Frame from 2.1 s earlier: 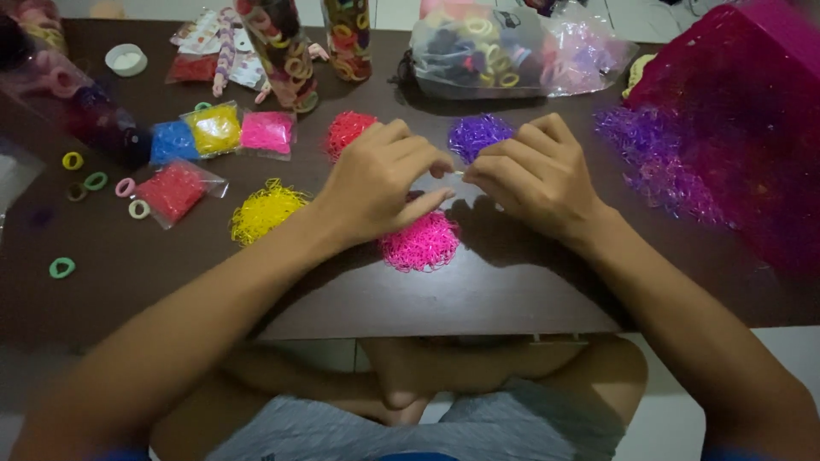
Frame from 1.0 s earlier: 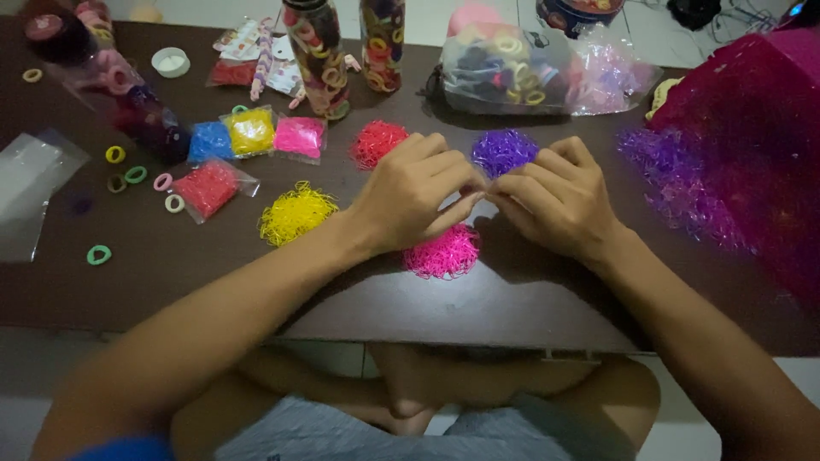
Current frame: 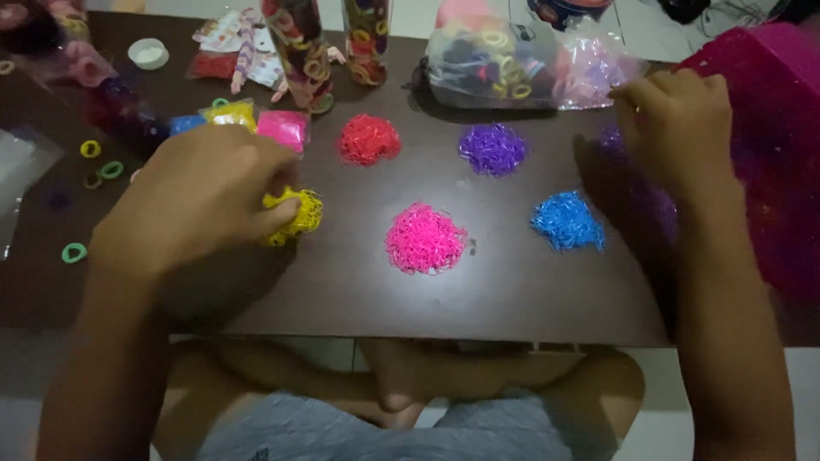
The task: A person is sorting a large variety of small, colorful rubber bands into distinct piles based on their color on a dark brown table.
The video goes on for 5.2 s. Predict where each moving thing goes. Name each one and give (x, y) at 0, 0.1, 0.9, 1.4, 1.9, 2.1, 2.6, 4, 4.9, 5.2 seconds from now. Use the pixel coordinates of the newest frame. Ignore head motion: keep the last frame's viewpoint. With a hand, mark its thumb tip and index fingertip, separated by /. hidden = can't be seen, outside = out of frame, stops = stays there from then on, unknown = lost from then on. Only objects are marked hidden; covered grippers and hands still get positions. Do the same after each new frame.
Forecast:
small purple rubber band: hidden hidden hidden hidden (515, 146) (492, 157) hidden hidden hidden hidden
left hand: (286, 204)/(267, 196) (349, 208)/(347, 179) (489, 162)/(495, 188) (488, 165)/(495, 188) (489, 167)/(500, 147) (483, 164)/(492, 147) (383, 121)/(388, 112) (405, 125)/(395, 113) (408, 132)/(399, 117) (413, 135)/(402, 120)
right hand: (623, 95)/(622, 94) (625, 106)/(628, 99) (650, 147)/(634, 139) (635, 150)/(628, 145) (521, 158)/(517, 146) (498, 160)/(497, 154) (577, 108)/(585, 105) (604, 136)/(601, 126) (568, 143)/(570, 133) (541, 146)/(538, 140)

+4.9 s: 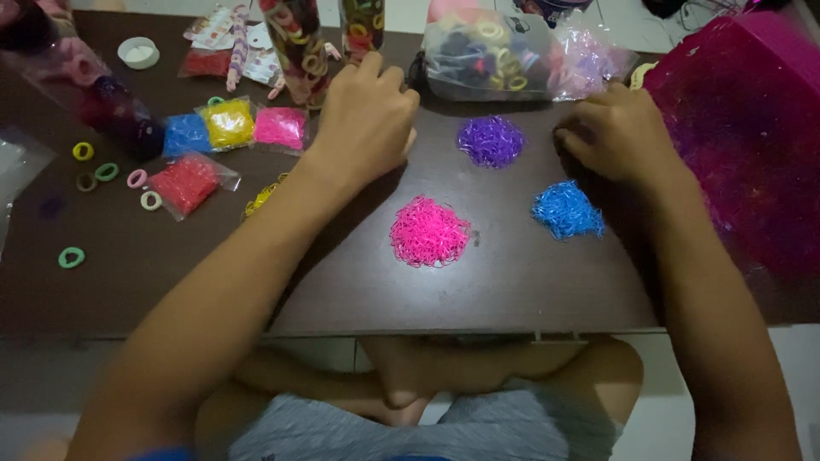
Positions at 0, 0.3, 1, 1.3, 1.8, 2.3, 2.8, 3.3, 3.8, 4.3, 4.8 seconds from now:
left hand: (408, 126)/(399, 110) (412, 129)/(402, 113) (429, 153)/(419, 148) stops
right hand: (565, 132)/(566, 123) (539, 136)/(535, 130) (649, 126)/(640, 107) (655, 144)/(639, 139) (674, 146)/(646, 136) (662, 166)/(639, 163) (652, 172)/(641, 163) (642, 161)/(644, 160) (607, 150)/(608, 142) (608, 141)/(610, 133) (590, 151)/(590, 145)

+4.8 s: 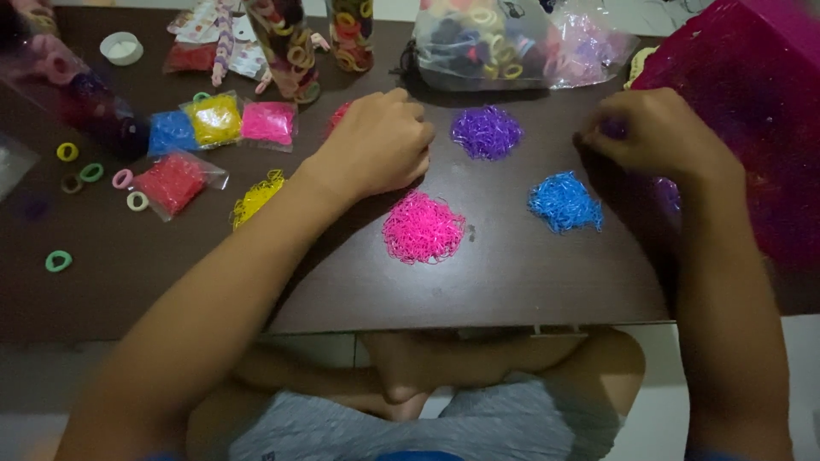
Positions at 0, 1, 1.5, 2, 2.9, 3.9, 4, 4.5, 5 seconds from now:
left hand: (424, 148)/(411, 144) (423, 151)/(412, 143) (422, 151)/(412, 144) (421, 150)/(412, 144) (417, 185)/(402, 158) (423, 181)/(396, 160) stops
right hand: (587, 141)/(588, 135) (587, 142)/(587, 139) (612, 126)/(597, 123) (603, 133)/(591, 135) (646, 119)/(644, 110) (612, 145)/(613, 138) (598, 142)/(607, 138) (468, 202)/(475, 203) (471, 180)/(476, 179)

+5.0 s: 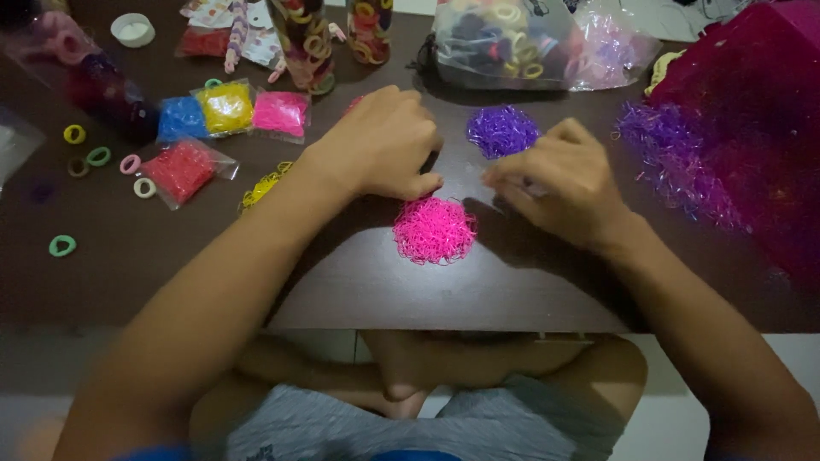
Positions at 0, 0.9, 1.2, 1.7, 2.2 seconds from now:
left hand: (441, 178)/(413, 157) (411, 183)/(417, 147) (401, 253)/(393, 205) (400, 256)/(384, 215) (388, 262)/(362, 277)
right hand: (489, 181)/(494, 180) (694, 166)/(676, 154) (700, 188)/(677, 181) (687, 189)/(671, 181) (499, 174)/(504, 173)

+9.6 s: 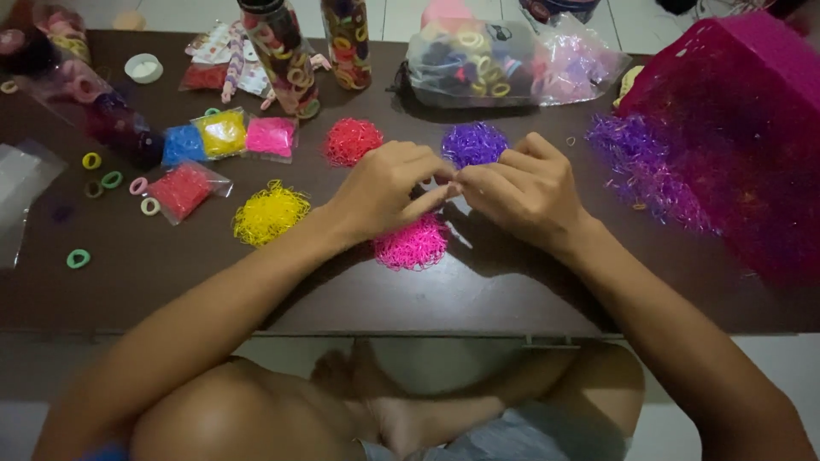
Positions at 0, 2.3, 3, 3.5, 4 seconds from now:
small purple rubber band: hidden hidden hidden (501, 146) (469, 182)
left hand: (454, 189)/(455, 180) outside (433, 169)/(441, 141) (457, 188)/(458, 163) (464, 193)/(462, 184)
right hand: (464, 177)/(460, 179) (521, 133)/(523, 123) (567, 134)/(574, 126) (510, 148)/(508, 144) (473, 184)/(483, 170)

